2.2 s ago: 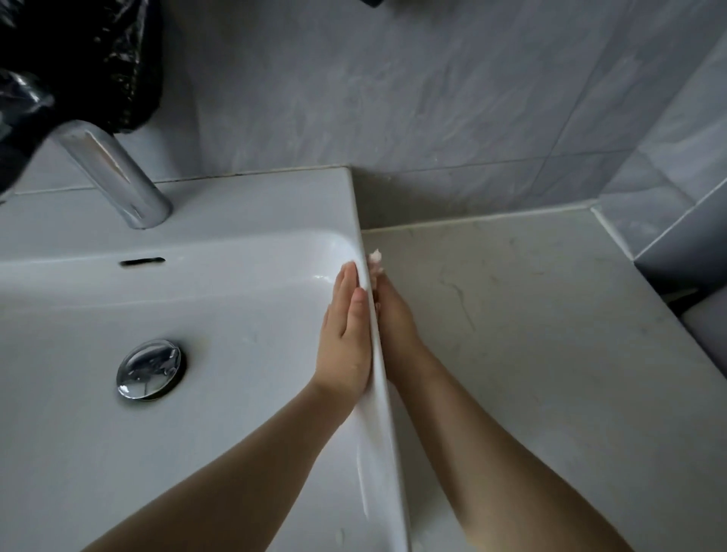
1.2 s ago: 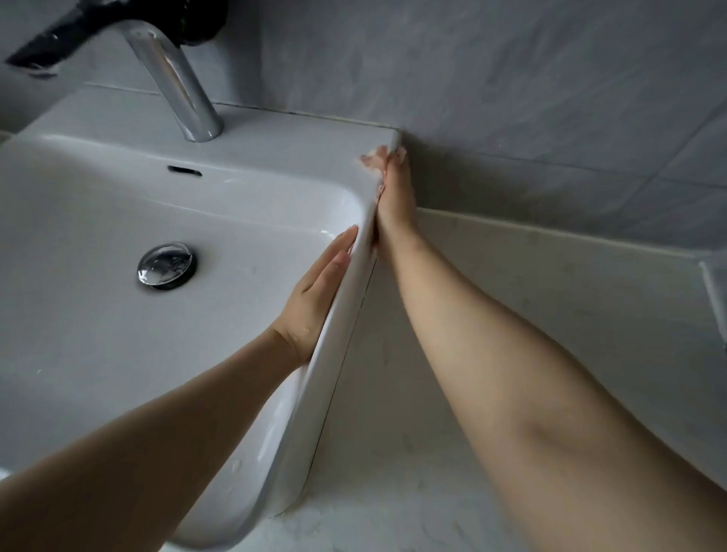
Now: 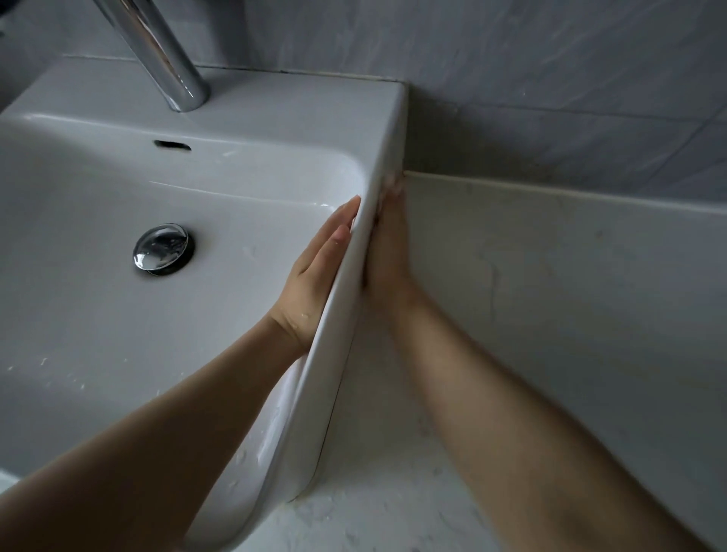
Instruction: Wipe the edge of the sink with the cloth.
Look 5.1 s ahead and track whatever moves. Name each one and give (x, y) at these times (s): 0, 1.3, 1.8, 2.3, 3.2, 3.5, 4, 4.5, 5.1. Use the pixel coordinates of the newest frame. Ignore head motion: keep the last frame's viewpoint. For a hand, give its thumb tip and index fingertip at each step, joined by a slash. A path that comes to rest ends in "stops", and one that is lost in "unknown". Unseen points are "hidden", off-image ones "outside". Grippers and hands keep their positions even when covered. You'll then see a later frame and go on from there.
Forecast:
pink patterned cloth: (386, 193) hidden hidden (266, 528) (247, 539) (334, 406) (222, 520) (180, 524) (284, 472)

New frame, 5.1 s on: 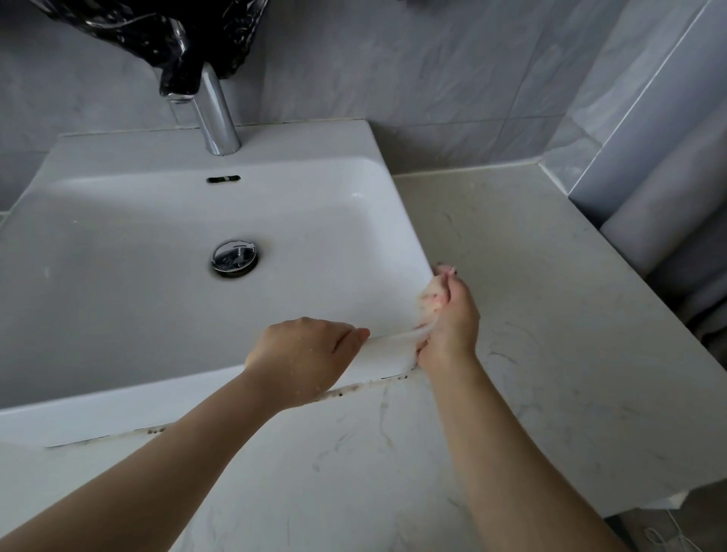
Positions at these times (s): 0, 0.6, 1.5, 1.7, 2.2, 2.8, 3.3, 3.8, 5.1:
pink patterned cloth: (433, 302) (413, 341) (415, 325) (373, 342) (329, 346) (364, 352) (384, 331) (395, 331) (224, 388)
left hand: (362, 319)/(326, 352) (330, 337)/(325, 344) (292, 344)/(284, 367) (291, 350)/(284, 363) (257, 356)/(285, 346) (198, 376)/(226, 369) (194, 380)/(213, 371) (127, 388)/(152, 387) outside/(6, 398)
right hand: (440, 277)/(430, 274) (425, 304)/(435, 275) (426, 292)/(431, 267) (408, 321)/(428, 289) (367, 329)/(394, 315) (396, 330)/(405, 323) (407, 326)/(395, 319) (408, 325)/(422, 319) (262, 335)/(289, 347)

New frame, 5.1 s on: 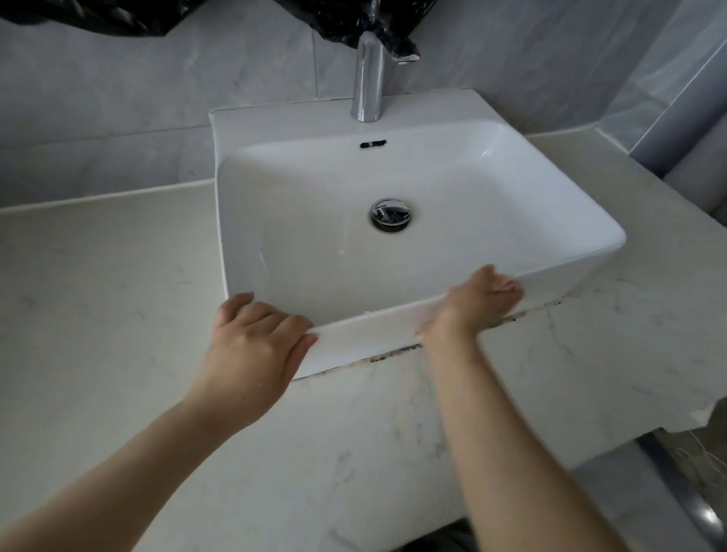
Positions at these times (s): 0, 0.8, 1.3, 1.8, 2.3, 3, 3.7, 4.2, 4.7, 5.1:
pink patterned cloth: (437, 316) (398, 324) (461, 307) (397, 320) (393, 315) (315, 345) (310, 344) (186, 277) (193, 372) (265, 356)
left hand: (307, 319)/(294, 327) (308, 319)/(293, 326) (310, 321)/(294, 324) (291, 336)/(285, 324) (263, 338)/(269, 324) (247, 336)/(255, 323) (220, 337)/(254, 311) (165, 255)/(195, 261) (162, 368)/(175, 363) (248, 322)/(278, 328)
right hand: (488, 261)/(493, 276) (435, 281)/(446, 286) (474, 274)/(483, 276) (434, 281)/(426, 293) (388, 296)/(415, 304) (356, 301)/(346, 329) (314, 290)/(343, 325) (140, 305)/(170, 213) (294, 299)/(298, 306) (298, 294)/(310, 310)

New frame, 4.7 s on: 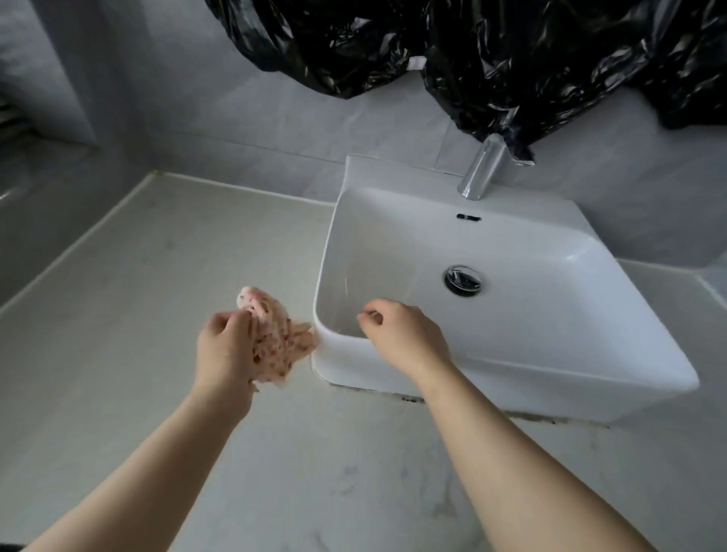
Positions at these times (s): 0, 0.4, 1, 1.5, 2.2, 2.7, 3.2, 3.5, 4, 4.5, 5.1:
pink patterned cloth: (273, 336) (328, 348) (347, 364) (325, 316) (321, 287) (316, 307) (330, 289) (329, 267) (334, 252) (342, 226) (335, 223)
left hand: (253, 323)/(265, 323) (326, 315)/(346, 330) (315, 303)/(352, 332) (322, 258)/(348, 284) (332, 241)/(344, 253) (323, 259)/(357, 285) (331, 235)/(345, 241) (331, 233)/(355, 241) (328, 221)/(343, 224) (343, 193)/(366, 217) (343, 191)/(366, 211)
right hand: (366, 313)/(365, 321) (371, 310)/(374, 327) (372, 309)/(380, 331) (345, 314)/(346, 291) (342, 285)/(346, 267) (342, 281)/(346, 266) (347, 256)/(348, 241) (349, 256)/(350, 239) (353, 242)/(354, 232) stops

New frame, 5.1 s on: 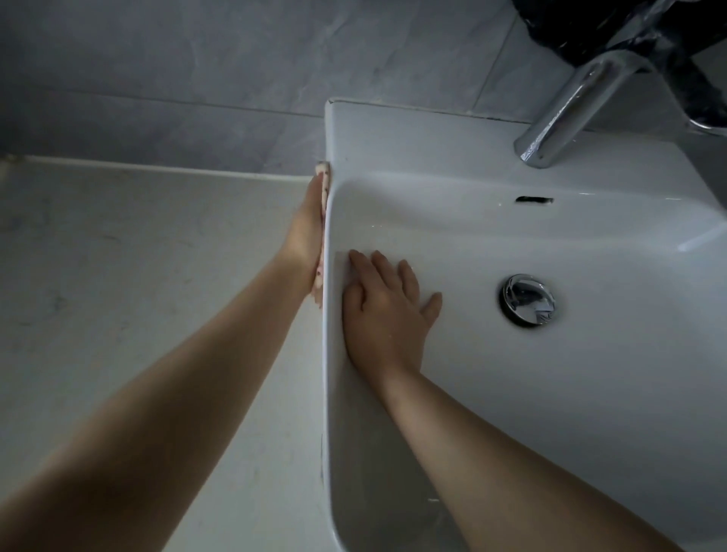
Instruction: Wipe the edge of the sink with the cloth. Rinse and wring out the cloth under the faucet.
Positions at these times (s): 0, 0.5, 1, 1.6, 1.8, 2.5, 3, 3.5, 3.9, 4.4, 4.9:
pink patterned cloth: (323, 228) (324, 209) (330, 215) (350, 172) (332, 215) (328, 230) (307, 323) (538, 295) (637, 242) (626, 216) (607, 256)
chrome faucet lever: (659, 7) (659, 7) (659, 7) (659, 7) (659, 7) (659, 7) (659, 7) (659, 7) (659, 7) outside outside
left hand: (328, 173)/(369, 201) (330, 156)/(344, 176) (342, 164)/(358, 185) (351, 161)/(339, 166) (344, 131)/(337, 151) (347, 195)/(337, 204) (340, 225)/(313, 239) (591, 293)/(564, 245) (626, 67)/(635, 66) outside (616, 240)/(618, 215)
right hand: (361, 284)/(354, 247) (357, 274)/(354, 241) (360, 280)/(366, 238) (362, 278)/(366, 238) (362, 277)/(367, 237) (362, 277)/(368, 238) (403, 295)/(391, 285) (582, 240)/(578, 247) (688, 191)/(678, 199) (664, 168)/(672, 178) (627, 206)/(609, 209)

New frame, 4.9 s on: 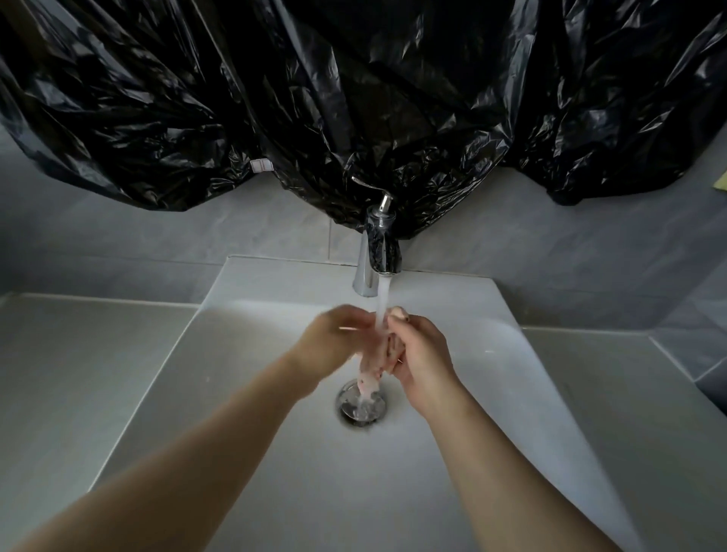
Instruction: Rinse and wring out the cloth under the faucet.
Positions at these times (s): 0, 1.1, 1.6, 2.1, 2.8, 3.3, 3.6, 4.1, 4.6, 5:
pink patterned cloth: (377, 355) (380, 376) (365, 357) (359, 352) (359, 375) (368, 420) (366, 435) (375, 399) (371, 384) (346, 381)
left hand: (375, 342)/(376, 325) (384, 369)/(372, 365) (369, 345)/(366, 339) (360, 332)/(356, 331) (351, 340)/(354, 344) (358, 335)/(369, 358) (376, 348)/(391, 366) (387, 328)/(417, 363) (359, 382)/(344, 377) (362, 339)/(374, 344)
right hand: (386, 319)/(380, 322) (391, 324)/(392, 330) (384, 333)/(385, 334) (389, 333)/(387, 342) (389, 330)/(393, 337) (359, 327)/(369, 354) unknown

